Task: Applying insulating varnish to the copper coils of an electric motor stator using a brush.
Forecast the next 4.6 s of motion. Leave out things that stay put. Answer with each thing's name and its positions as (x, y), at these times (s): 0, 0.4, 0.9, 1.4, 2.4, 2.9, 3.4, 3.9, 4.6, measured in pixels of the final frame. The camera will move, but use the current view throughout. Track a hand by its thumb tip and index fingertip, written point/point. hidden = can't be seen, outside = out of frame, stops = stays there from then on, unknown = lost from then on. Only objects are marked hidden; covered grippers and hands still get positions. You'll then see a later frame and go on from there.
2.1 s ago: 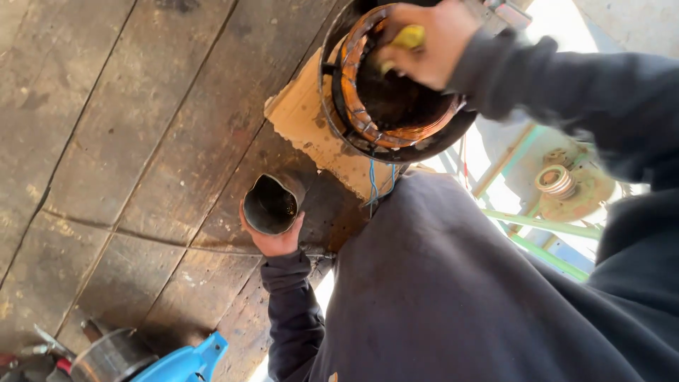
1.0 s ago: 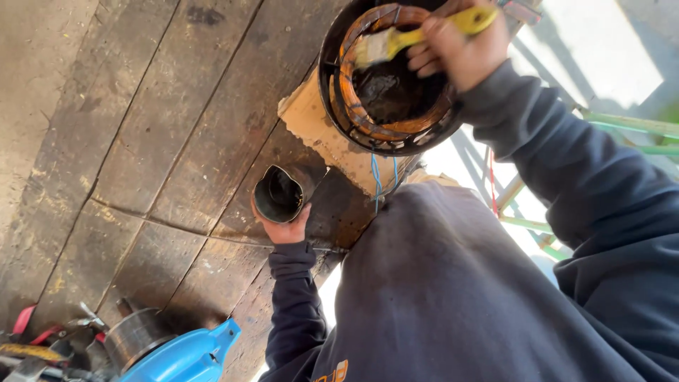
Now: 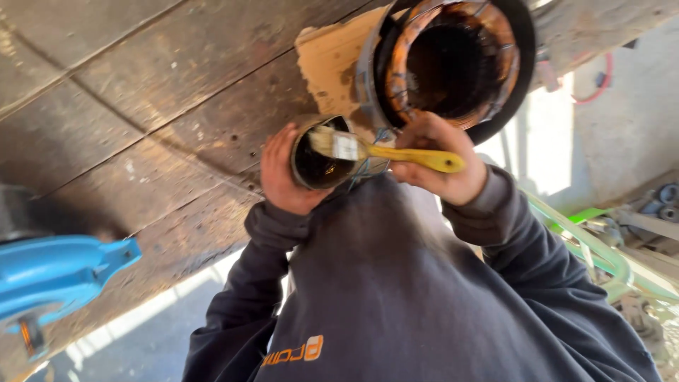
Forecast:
yellow-handled paintbrush: (384, 153) (453, 55) (455, 48) (508, 41) (500, 86) (528, 115) (473, 176) (381, 168) (507, 120)
metal varnish can with spout: (324, 153) (293, 132) (276, 137) (274, 134) (271, 132) (266, 132) (306, 143) (340, 168) (281, 145)
left hand: (338, 175)/(293, 132) (307, 152)/(262, 109) (298, 158)/(250, 116) (298, 156)/(247, 115) (293, 159)/(239, 116) (287, 160)/(231, 118) (319, 165)/(268, 122) (356, 193)/(320, 151) (304, 168)/(251, 126)
right hand: (397, 163)/(407, 146) (464, 77)/(484, 71) (464, 61)/(482, 42) (503, 54)/(529, 50) (498, 78)/(513, 86) (514, 117)/(535, 116) (484, 179)/(493, 173) (378, 183)/(392, 166) (506, 112)/(527, 111)

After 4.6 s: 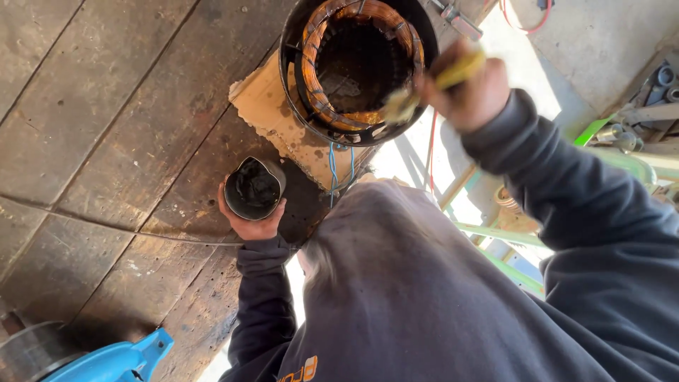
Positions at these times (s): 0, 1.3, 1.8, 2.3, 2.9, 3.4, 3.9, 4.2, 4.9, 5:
yellow-handled paintbrush: (433, 85) (447, 55) (460, 44) (447, 48) outside (311, 49) (369, 5) (441, 130) (372, 201) (370, 196)
metal varnish can with spout: (255, 189) (254, 186) (254, 185) (253, 188) (251, 183) (251, 186) (253, 188) (258, 199) (342, 205) (342, 208)
left hand: (283, 201)/(221, 184) (283, 203)/(221, 184) (283, 202)/(220, 183) (280, 203)/(217, 182) (280, 198)/(218, 178) (278, 201)/(219, 179) (279, 202)/(220, 180) (279, 212)/(221, 194) (363, 217)/(317, 205) (364, 216)/(316, 206)
right hand: (428, 78)/(446, 70) (433, 74)/(443, 69) (456, 75)/(462, 64) (446, 52)/(460, 36) outside (321, 52)/(323, 43) (357, 23)/(373, 4) (446, 128)/(451, 115) (361, 213)/(359, 198) (362, 206)/(360, 192)

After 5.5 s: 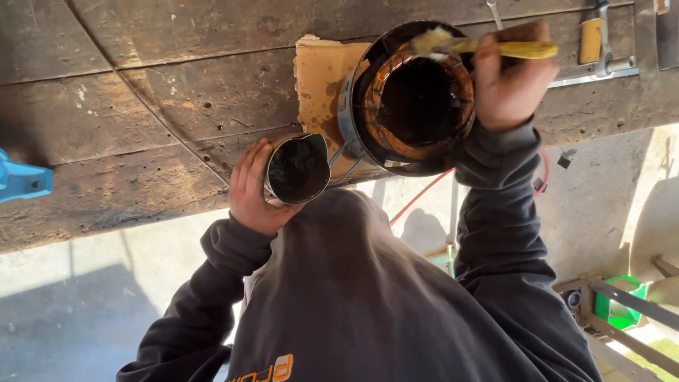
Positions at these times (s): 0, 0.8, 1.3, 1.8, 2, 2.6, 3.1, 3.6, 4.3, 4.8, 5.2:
yellow-handled paintbrush: (480, 47) (475, 71) (431, 98) (445, 103) (450, 61) (434, 172) (449, 127) (180, 82) (195, 94) stops
metal varnish can with spout: (296, 168) (272, 166) (267, 160) (263, 157) (269, 150) (197, 101) (169, 76) (169, 72) (179, 80) stops
blue motor stator with copper coils: (412, 100) (412, 100) (412, 100) (412, 100) (412, 100) (412, 100) (412, 100) (412, 100) (412, 100) (423, 110) (415, 125)
left hand: (303, 195)/(267, 146) (286, 189)/(241, 142) (283, 189)/(240, 141) (279, 181)/(236, 134) (282, 179)/(241, 129) (226, 132)/(165, 86) (202, 110)/(141, 68) (204, 116)/(143, 66) (297, 141)/(299, 107) (342, 141)/(348, 55) (352, 142)/(387, 41)
right hand: (481, 42)/(486, 46) (478, 59)/(484, 65) (442, 83)/(453, 82) (454, 84)/(459, 86) (454, 66)/(463, 71) (429, 169)/(439, 163) (449, 122)/(461, 129) (175, 95)/(187, 69) (368, 209)/(402, 196) (427, 177)/(478, 134) (446, 175)/(443, 154)

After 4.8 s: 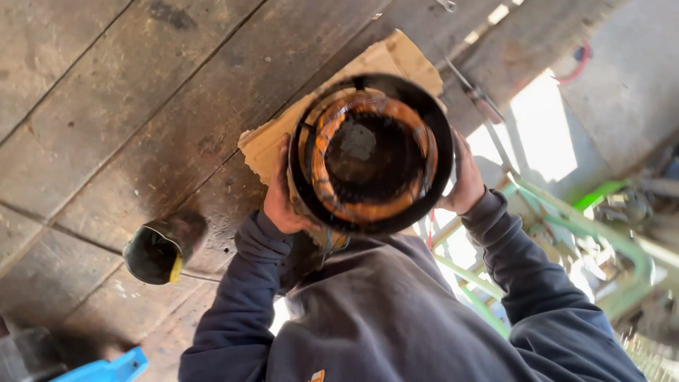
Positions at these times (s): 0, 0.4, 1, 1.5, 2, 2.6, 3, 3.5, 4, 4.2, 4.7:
yellow-handled paintbrush: (175, 265) (175, 265) (175, 265) (175, 265) (175, 265) (175, 265) (175, 265) (175, 265) (175, 265) (175, 265) (160, 263)
blue motor stator with copper coils: (371, 154) (377, 159) (367, 76) (381, 131) (351, 247) (377, 202) (368, 181) (357, 149) (357, 164) stops
left hand: (316, 223)/(274, 143) (322, 228)/(294, 124) (275, 121)/(281, 79) (291, 178)/(290, 119) (243, 237)/(285, 209) (297, 220)/(318, 207) (285, 196)/(279, 167) (270, 158)/(278, 123) (280, 234)/(274, 192) (263, 285)/(242, 261) (181, 258)/(141, 225)
right hand: (419, 196)/(447, 125) (446, 157)/(434, 134) (443, 127)/(417, 69) (459, 141)/(432, 107) (444, 213)/(413, 165) (435, 150)/(407, 167) (416, 117)/(402, 95) (433, 77)/(382, 75) (459, 111)/(430, 73) (445, 237)/(426, 198) (171, 270)/(154, 241)

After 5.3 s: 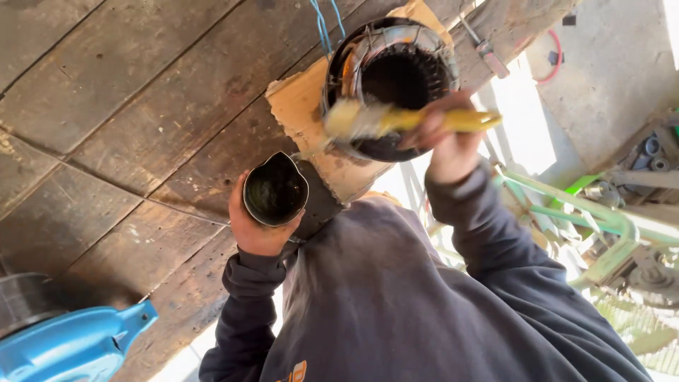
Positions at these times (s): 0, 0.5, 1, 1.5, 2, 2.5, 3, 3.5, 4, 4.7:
yellow-handled paintbrush: (412, 121) (429, 37) (444, 48) (397, 86) (414, 94) (434, 53) (417, 34) (451, 74) (473, 132) (499, 205)
metal varnish can with spout: (276, 191) (285, 185) (271, 182) (264, 169) (256, 161) (262, 163) (261, 170) (283, 182) (361, 234) (470, 218)
left hand: (299, 210)/(242, 176) (313, 203)/(244, 176) (302, 202)/(236, 171) (286, 194)/(233, 149) (280, 192)/(228, 144) (282, 192)/(231, 143) (283, 197)/(232, 147) (296, 208)/(252, 154) (366, 240)/(317, 212) (465, 227)/(433, 197)
right hand: (428, 121)/(428, 111) (441, 22)/(457, 24) (445, 41)/(464, 35) (401, 94)/(406, 98) (412, 115)/(419, 104) (424, 61)/(449, 56) (421, 48)/(436, 37) (442, 79)/(450, 72) unknown

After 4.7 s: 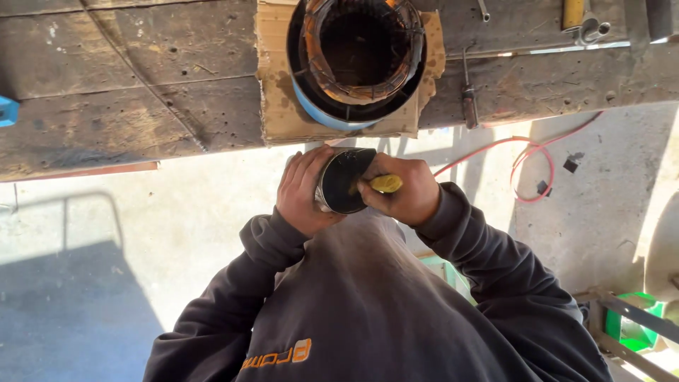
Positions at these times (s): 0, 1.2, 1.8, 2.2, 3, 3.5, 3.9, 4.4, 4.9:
yellow-handled paintbrush: (376, 185) (463, 16) outside outside outside outside (288, 140) (381, 9) (374, 7)
metal varnish can with spout: (344, 180) (368, 208) (369, 209) (379, 204) (344, 181) (241, 151) (263, 146) (282, 132) (279, 155)
left hand: (347, 208)/(328, 149) (395, 218)/(334, 204) (396, 219)/(337, 207) (402, 213)/(342, 208) (376, 193)/(303, 179) (274, 179)/(203, 135) (278, 172)/(228, 113) (303, 160)/(242, 108) (311, 174)/(239, 137)
right hand: (365, 185)/(375, 174) (456, 20)/(470, 23) outside outside outside outside (286, 142)/(298, 131) outside/(404, 1) outside

